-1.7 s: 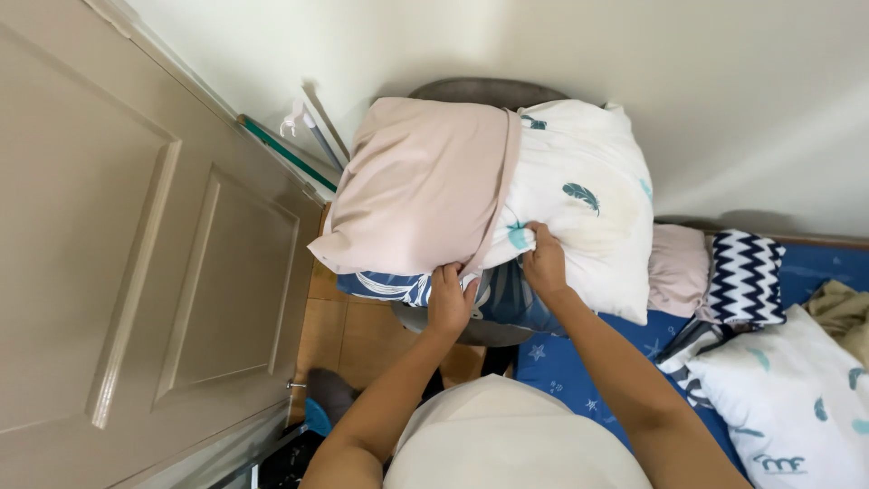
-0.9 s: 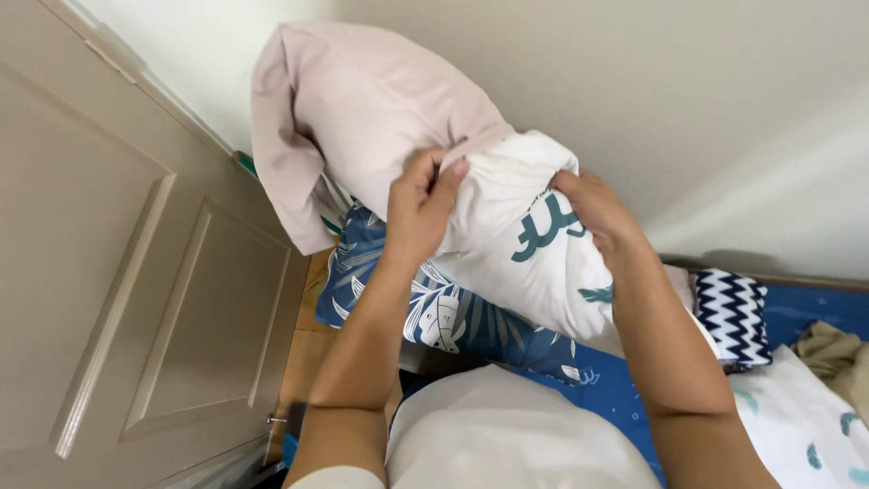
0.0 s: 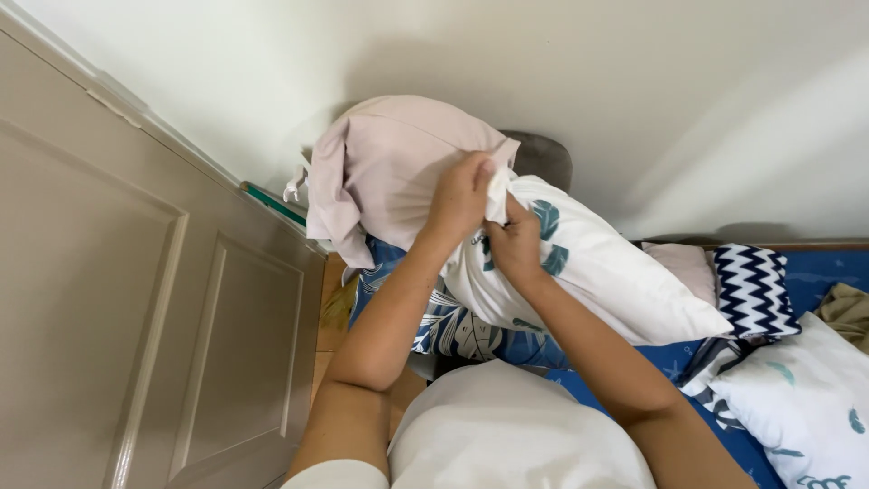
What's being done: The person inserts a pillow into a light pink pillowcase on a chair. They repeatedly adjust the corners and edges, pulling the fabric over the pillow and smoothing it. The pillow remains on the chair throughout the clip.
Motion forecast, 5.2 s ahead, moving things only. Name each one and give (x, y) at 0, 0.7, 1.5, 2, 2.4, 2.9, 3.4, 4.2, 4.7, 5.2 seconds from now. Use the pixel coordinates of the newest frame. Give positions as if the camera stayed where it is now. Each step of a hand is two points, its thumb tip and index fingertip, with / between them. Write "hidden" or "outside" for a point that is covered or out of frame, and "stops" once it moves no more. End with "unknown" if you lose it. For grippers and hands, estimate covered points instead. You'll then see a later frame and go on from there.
light pink pillowcase: (401, 163) (381, 179) (379, 168) (369, 163) (394, 170) (412, 159) (434, 201) (419, 187) (387, 202) (408, 188)
white pillow with teal feather print: (577, 258) (572, 229) (570, 223) (576, 230) (583, 229) (615, 232) (592, 269) (577, 257) (553, 244) (544, 250)
left hand: (490, 164)/(492, 159) (470, 178)/(475, 170) (468, 213)/(465, 192) (477, 156)/(458, 122) (522, 180)/(520, 183) (472, 221)/(463, 201) (509, 240)/(507, 230) (467, 230)/(470, 224) (491, 219)/(493, 208) (479, 225)/(484, 208)
right hand: (486, 218)/(487, 188) (504, 235)/(505, 207) (509, 206)/(516, 190) (495, 222)/(522, 167) (500, 210)/(525, 151) (531, 183)/(534, 173) (556, 194)/(558, 195) (486, 299)/(496, 245) (504, 225)/(502, 215) (493, 234)/(506, 214)

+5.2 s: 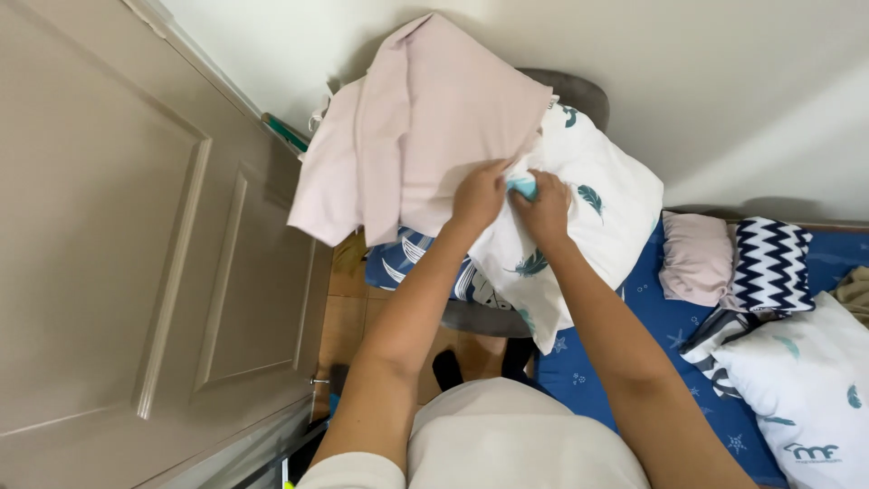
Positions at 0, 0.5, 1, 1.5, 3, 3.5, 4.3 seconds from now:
light pink pillowcase: (428, 129) (444, 130) (439, 134) (388, 187) (384, 139) (421, 152) (452, 178)
white pillow with teal feather print: (570, 211) (586, 215) (573, 217) (598, 206) (534, 239) (550, 246) (642, 221)
left hand: (503, 177)/(511, 158) (466, 224)/(459, 225) (447, 235)/(443, 220) (492, 177)/(499, 178) (518, 152)/(526, 151) (425, 90)/(427, 77) (388, 44)/(378, 70)
right hand: (516, 188)/(534, 167) (499, 293)/(515, 258) (474, 267)/(513, 219) (568, 208)/(562, 199) (438, 224)/(429, 210) (505, 163)/(482, 166) (610, 133)/(585, 127)

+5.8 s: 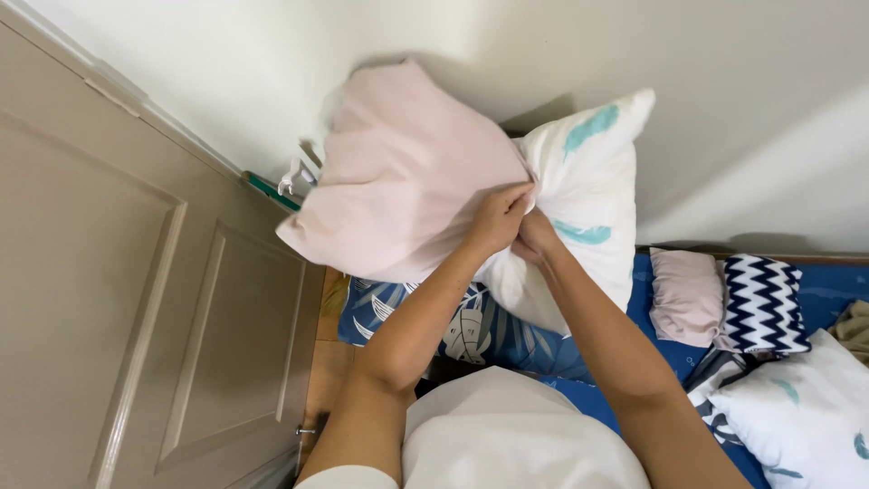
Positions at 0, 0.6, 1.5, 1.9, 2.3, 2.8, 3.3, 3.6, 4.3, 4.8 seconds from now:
light pink pillowcase: (407, 177) (385, 176) (416, 166) (422, 159) (420, 152) (380, 203) (364, 198) (374, 180) (382, 157) (361, 234)
white pillow with teal feather print: (577, 204) (549, 213) (562, 207) (578, 198) (568, 196) (571, 260) (568, 259) (555, 248) (544, 248) (553, 242)
left hand: (522, 193)/(526, 181) (490, 220)/(496, 216) (476, 252)/(463, 250) (482, 238)/(478, 236) (482, 224)/(475, 218) (508, 174)/(508, 176) (478, 130)/(477, 135) (490, 150)/(488, 153) (449, 177)/(457, 163) (481, 193)/(493, 184)
right hand: (506, 206)/(500, 197) (497, 187)/(493, 192) (489, 296)/(501, 252) (507, 269)/(506, 238) (526, 240)/(525, 229) (526, 231)/(512, 215) (478, 244)/(487, 210) (481, 234)/(481, 201) (476, 190)/(463, 174) (497, 178)/(467, 186)

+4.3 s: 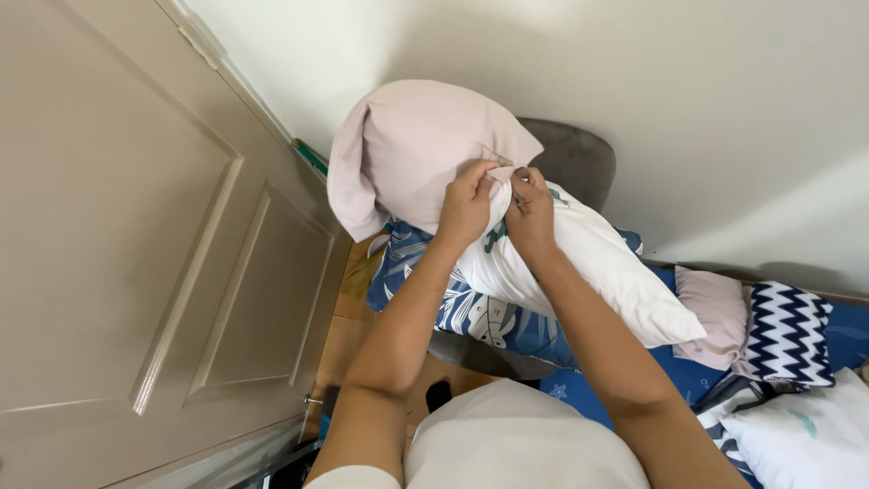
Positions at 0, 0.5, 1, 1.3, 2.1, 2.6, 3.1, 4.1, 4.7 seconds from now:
light pink pillowcase: (421, 149) (389, 224) (396, 195) (390, 194) (430, 159) (456, 140) (445, 159) (462, 143) (457, 176)
white pillow with teal feather print: (577, 265) (585, 258) (586, 239) (551, 234) (587, 246) (561, 252) (576, 247) (611, 212) (573, 304)
left hand: (487, 178)/(497, 164) (518, 199)/(532, 190) (481, 187)/(487, 186) (489, 178)/(491, 170) (542, 218)/(541, 217) (490, 204)/(490, 208) (504, 231)/(514, 204) (493, 241)/(494, 230) (554, 237)/(558, 234)
right hand: (513, 195)/(503, 177) (535, 184)/(502, 188) (513, 280)/(532, 207) (511, 235)/(520, 191) (531, 205)/(530, 188) (553, 192)/(553, 185) (566, 188)/(573, 174) (501, 249)/(496, 252) (572, 243)/(552, 250)

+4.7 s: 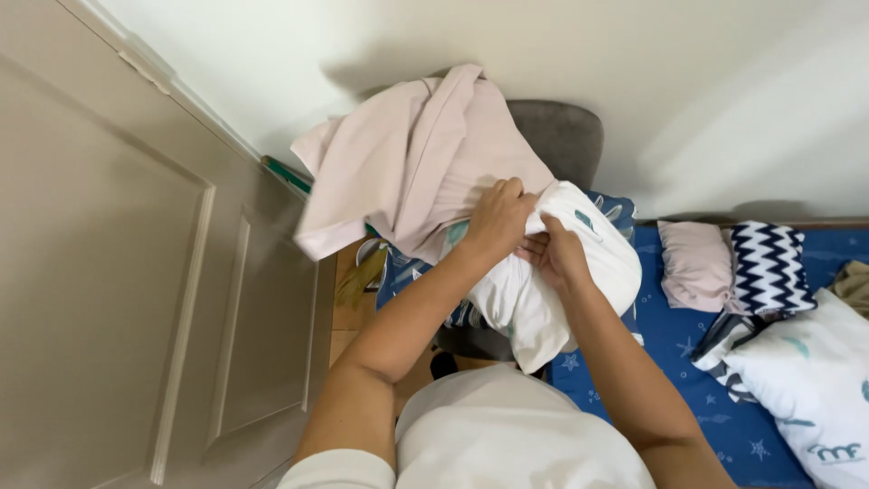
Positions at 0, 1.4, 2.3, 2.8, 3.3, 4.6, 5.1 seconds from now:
light pink pillowcase: (421, 163) (427, 158) (463, 141) (438, 169) (419, 166) (399, 155) (406, 196)
white pillow with teal feather print: (557, 272) (561, 241) (596, 210) (589, 187) (589, 179) (573, 204) (559, 256)
left hand: (528, 208)/(530, 204) (498, 179)/(502, 184) (470, 178)/(453, 127) (356, 105)/(354, 109) (480, 212)/(468, 206) (508, 164)/(512, 142) (538, 174)/(538, 170)
right hand: (546, 212)/(528, 222) (564, 169)/(553, 169) (546, 195)/(532, 181) (532, 169)/(515, 163) (537, 155)/(523, 152) (534, 176)/(526, 174) (514, 192)/(502, 193)

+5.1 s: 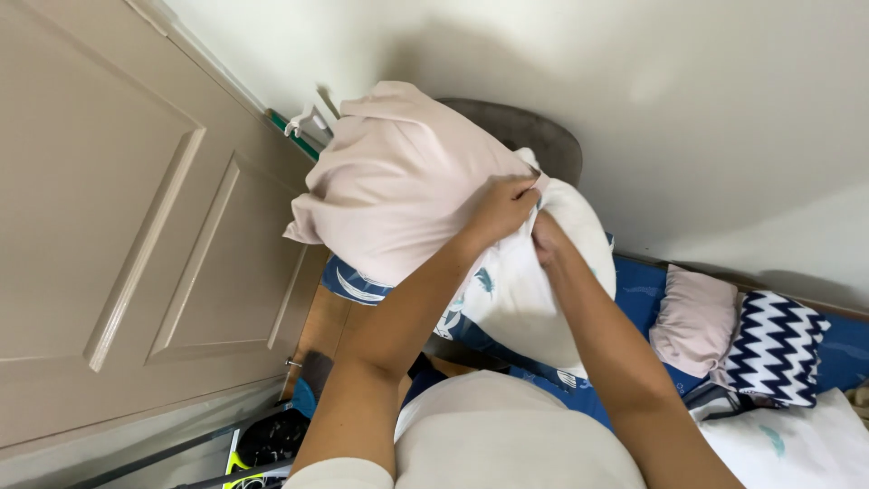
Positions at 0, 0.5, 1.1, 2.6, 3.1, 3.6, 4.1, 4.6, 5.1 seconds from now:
light pink pillowcase: (401, 183) (394, 219) (422, 178) (426, 115) (467, 122) (493, 113) (491, 104) (381, 202) (364, 207)
white pillow with teal feather print: (543, 278) (543, 269) (573, 246) (532, 301) (553, 280) (570, 263) (593, 254) (563, 243) (509, 249)
left hand: (537, 192)/(540, 187) (521, 181)/(514, 152) (533, 196)/(527, 182) (559, 212)/(550, 217) (471, 241)/(470, 223) (530, 199)/(535, 185) (557, 189)/(555, 190) (514, 174)/(515, 173) (482, 193)/(485, 192)
right hand: (514, 203)/(503, 201) (486, 245)/(479, 230) (537, 184)/(529, 178) (532, 214)/(519, 218) (570, 218)/(566, 212) (550, 265)/(571, 241) (572, 220)/(576, 217) (533, 210)/(563, 175) (446, 225)/(440, 219)

